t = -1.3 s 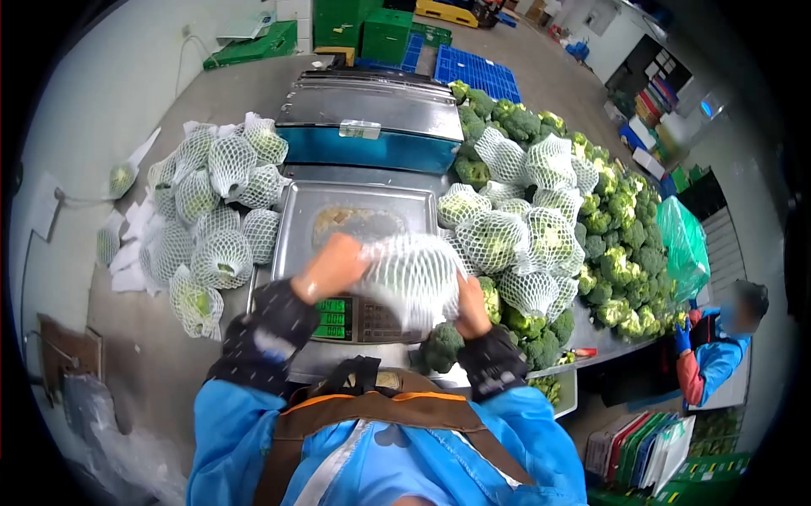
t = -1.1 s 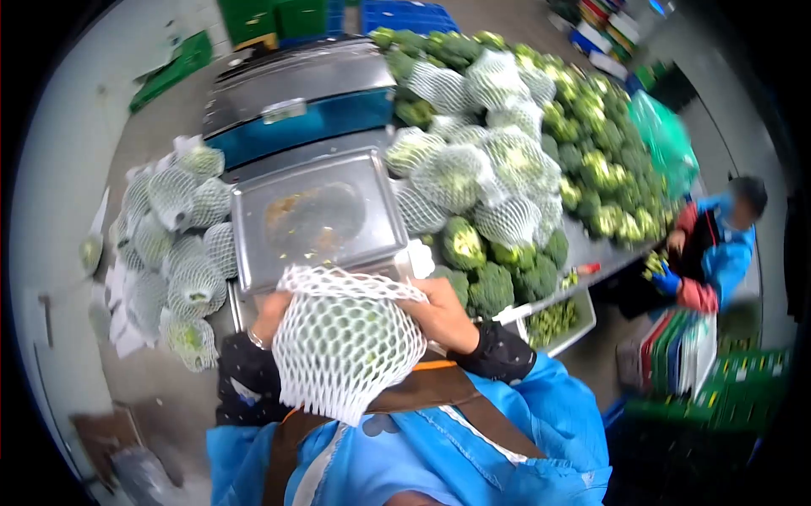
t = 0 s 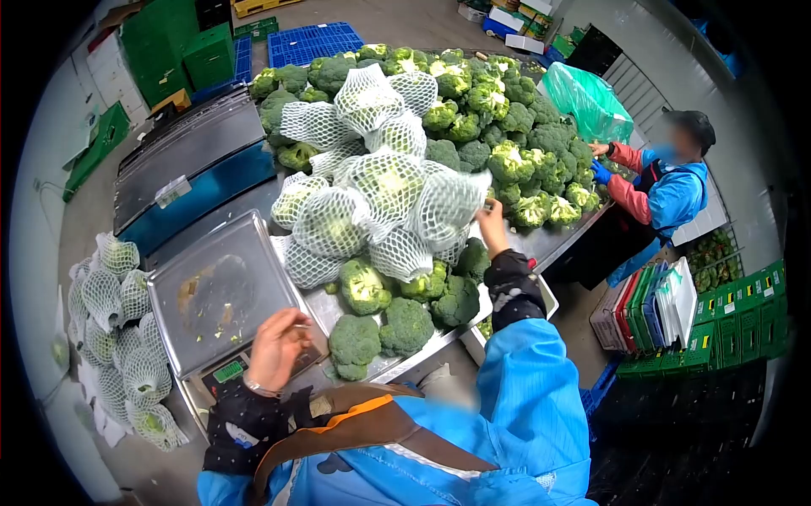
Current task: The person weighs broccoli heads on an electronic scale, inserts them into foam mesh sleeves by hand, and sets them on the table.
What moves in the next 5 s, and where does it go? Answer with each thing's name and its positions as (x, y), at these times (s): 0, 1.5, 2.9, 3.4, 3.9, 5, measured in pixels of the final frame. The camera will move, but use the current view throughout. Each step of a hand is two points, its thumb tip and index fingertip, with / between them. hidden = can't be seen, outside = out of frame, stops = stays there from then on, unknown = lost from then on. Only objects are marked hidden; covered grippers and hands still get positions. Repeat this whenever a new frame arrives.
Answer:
broccoli head: hidden (190, 320) (195, 306) (195, 306) (195, 306) (230, 336)
white foam mesh sleeve: hidden (110, 437) (170, 383) (220, 382) (210, 381) (239, 338)
left hand: (288, 314)/(300, 318) (127, 439)/(123, 438) (156, 396)/(132, 359) (182, 368)/(185, 343) (179, 393)/(197, 367) (209, 330)/(213, 325)
right hand: (478, 207)/(479, 202) (218, 335)/(193, 324) (162, 392)/(147, 360) (177, 334)/(174, 323) (209, 382)/(186, 348) (243, 324)/(254, 328)

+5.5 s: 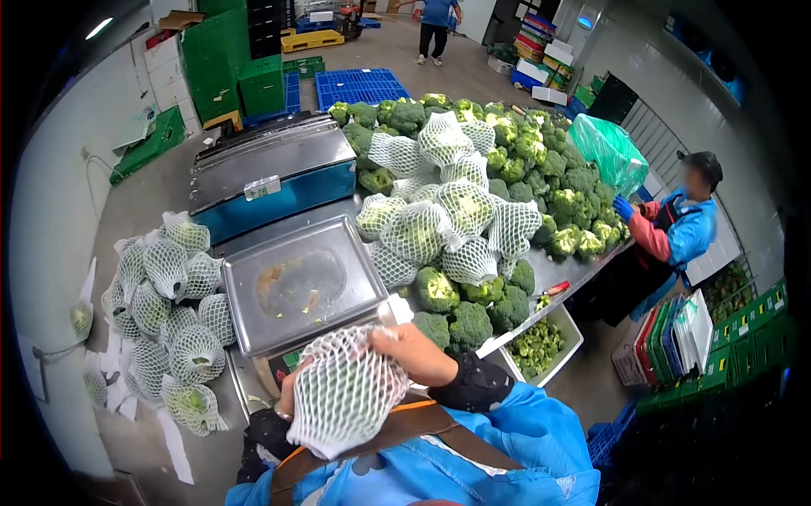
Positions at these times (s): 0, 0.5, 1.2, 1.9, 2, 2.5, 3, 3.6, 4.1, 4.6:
broccoli head: (348, 386) (358, 372) (524, 187) (503, 177) stops
white foam mesh sleeve: (348, 390) (356, 372) (524, 187) (503, 177) stops
broccoli head: hidden hidden hidden hidden hidden (580, 239) (559, 253) (554, 204) (319, 286) (325, 275)
left hand: (308, 359)/(334, 359) (338, 342)/(369, 339) (396, 333)/(401, 333) (372, 340)/(374, 338) (369, 340)/(371, 339) (373, 336)/(374, 334) (395, 330)/(397, 331) (377, 345)/(378, 343) (292, 393)/(294, 390) (148, 452)/(147, 451)
right hand: (371, 334)/(358, 353) (426, 365)/(399, 299) (551, 183)/(528, 179) (559, 209)/(570, 208) (560, 229)/(579, 224) (568, 236)/(590, 234) (559, 255)/(572, 253) (575, 210)/(563, 187) (328, 273)/(307, 251) (343, 300)/(337, 282)

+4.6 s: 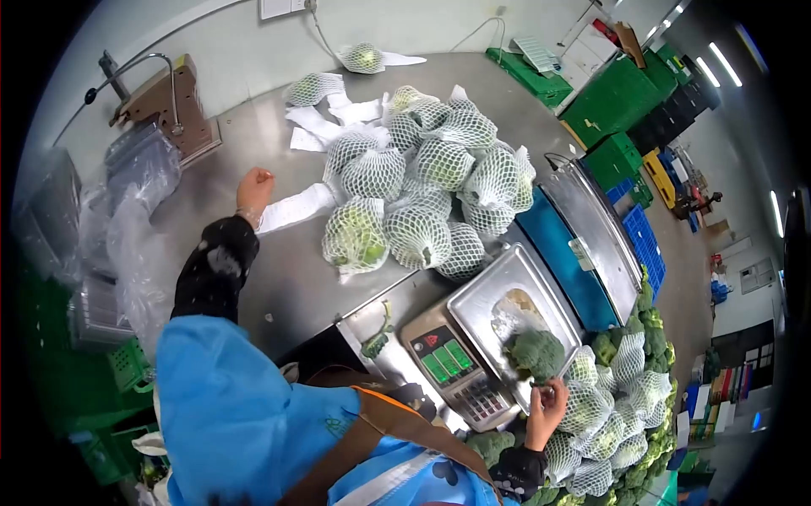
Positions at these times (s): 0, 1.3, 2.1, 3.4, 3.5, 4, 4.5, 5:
broccoli head: (536, 354) (536, 354) (536, 354) (495, 419) (513, 429) (620, 462) (631, 451) (631, 451)
white foam mesh sleeve: (294, 209) (488, 381) (509, 431) (487, 418) (506, 424) (619, 466) (631, 451) (631, 451)
broccoli head: (570, 500) (570, 500) (570, 500) (570, 500) (570, 500) (570, 500) (570, 500) outside
left hand: (272, 181)/(272, 178) (551, 403)/(580, 373) (530, 415)/(532, 419) (532, 419)/(538, 432) (548, 418)/(553, 432) (575, 459)/(574, 465) (510, 401)/(510, 400) (469, 391)/(470, 390)
right hand: (536, 391)/(551, 382) (552, 409)/(573, 397) (562, 470)/(560, 433) (525, 453)/(520, 431) (520, 472)/(540, 436) (641, 478)/(638, 465) (588, 494)/(605, 494) outside

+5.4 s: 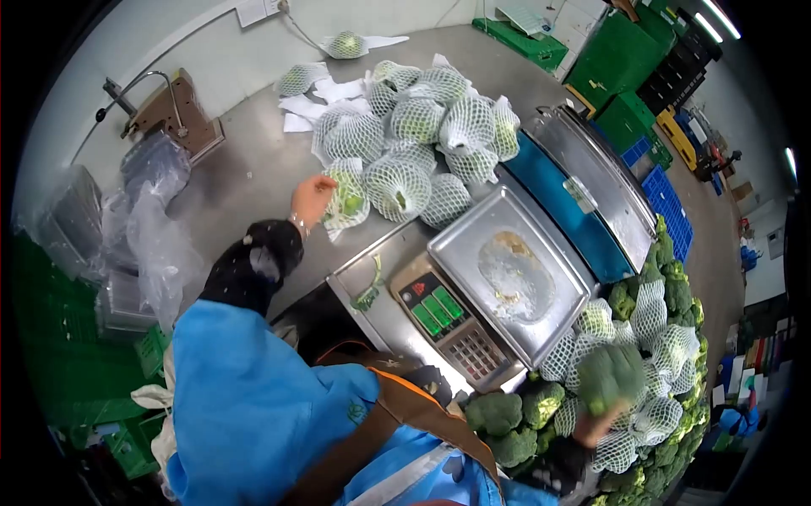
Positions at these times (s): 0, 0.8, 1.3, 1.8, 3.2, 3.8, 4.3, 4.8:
broccoli head: (611, 376) (508, 295) (504, 290) (510, 287) (510, 287) (510, 287) (448, 367) (411, 197)
white foam mesh sleeve: hidden (327, 101) (282, 175) (282, 138) (475, 365) (503, 301) (449, 370) (411, 197)
left hand: (330, 191)/(331, 186) (318, 117)/(329, 105) (277, 198)/(272, 164) (274, 155)/(271, 124) (509, 283)/(519, 309) (473, 261)/(479, 253) (461, 322)/(474, 328) (368, 182)/(398, 180)
right hand: (607, 395)/(609, 381) (497, 334)/(541, 300) (497, 320)/(540, 296) (533, 334)/(568, 303) (516, 407)/(507, 354) (528, 336)/(551, 317) (504, 387)/(497, 382) (462, 345)/(467, 340)

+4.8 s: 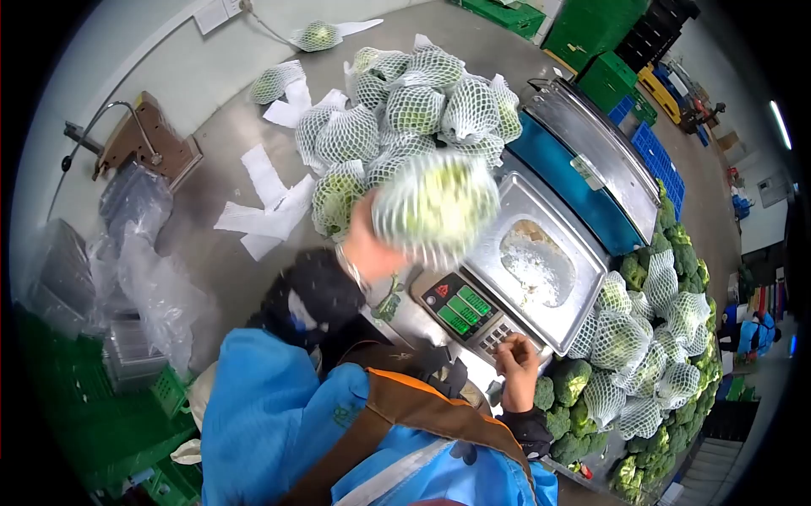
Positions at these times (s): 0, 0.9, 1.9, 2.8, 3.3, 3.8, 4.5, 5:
broccoli head: (435, 206) (378, 136) (405, 163) (412, 176) (431, 173) (439, 176) (385, 176) (385, 176)
white foam mesh sleeve: (435, 206) (401, 155) (428, 184) (422, 189) (437, 181) (442, 182) (385, 177) (385, 177)
white foam mesh sleeve: hidden hidden hidden hidden hidden hidden (228, 248) (396, 276)
broccoli in white mesh: (347, 137) (347, 137) (347, 137) (347, 137) (338, 108) (334, 117) stops
white foam mesh sleeve: (289, 101) (289, 101) (291, 97) (204, 160) (201, 180) stops
left hand: (385, 196)/(417, 188) (325, 157)/(329, 154) (279, 114)/(284, 84) (230, 187)/(243, 156) (331, 115)/(342, 101) (385, 135)/(372, 128) (222, 209)/(217, 186) (433, 275)/(453, 239)
right hand: (500, 347)/(504, 342) (295, 142)/(286, 127) (345, 117)/(344, 102) (357, 100)/(360, 94) (389, 97)/(393, 96) (402, 99)/(406, 99) (338, 48)/(338, 40) (449, 278)/(475, 246)

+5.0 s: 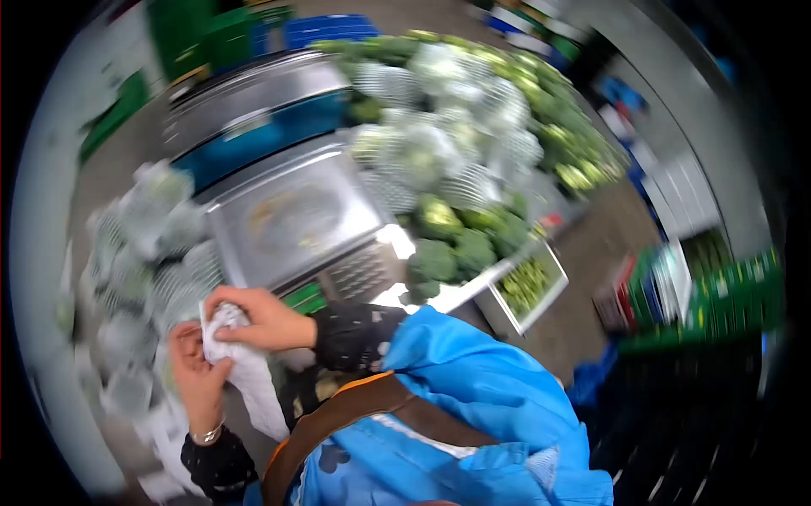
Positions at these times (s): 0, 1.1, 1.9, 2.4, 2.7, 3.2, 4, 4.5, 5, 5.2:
broccoli head: hidden (516, 93) (393, 130) (337, 213) (337, 213) (337, 213) (337, 213) (367, 245) (362, 230) (353, 176)
white foam mesh sleeve: (247, 367) (289, 338) (328, 330) (313, 289) (404, 230) (392, 206) (360, 274) (357, 289) (311, 295) (329, 184)
left hand: (223, 358)/(199, 327) (289, 317)/(278, 305) (323, 295)/(312, 288) (302, 264)/(292, 247) (354, 200)/(359, 197) (273, 191)/(298, 190) (306, 278)/(302, 254) (305, 254)/(309, 258) (308, 282)/(340, 278) (287, 193)/(321, 186)
right hand: (224, 348)/(206, 312) (527, 84)/(537, 99) (406, 140)/(389, 101) (320, 198)/(297, 164) (357, 155)/(349, 152) (344, 203)/(331, 216) (389, 237)/(393, 223) (385, 228)/(375, 225) (391, 233)/(374, 219) (404, 172)/(368, 126)

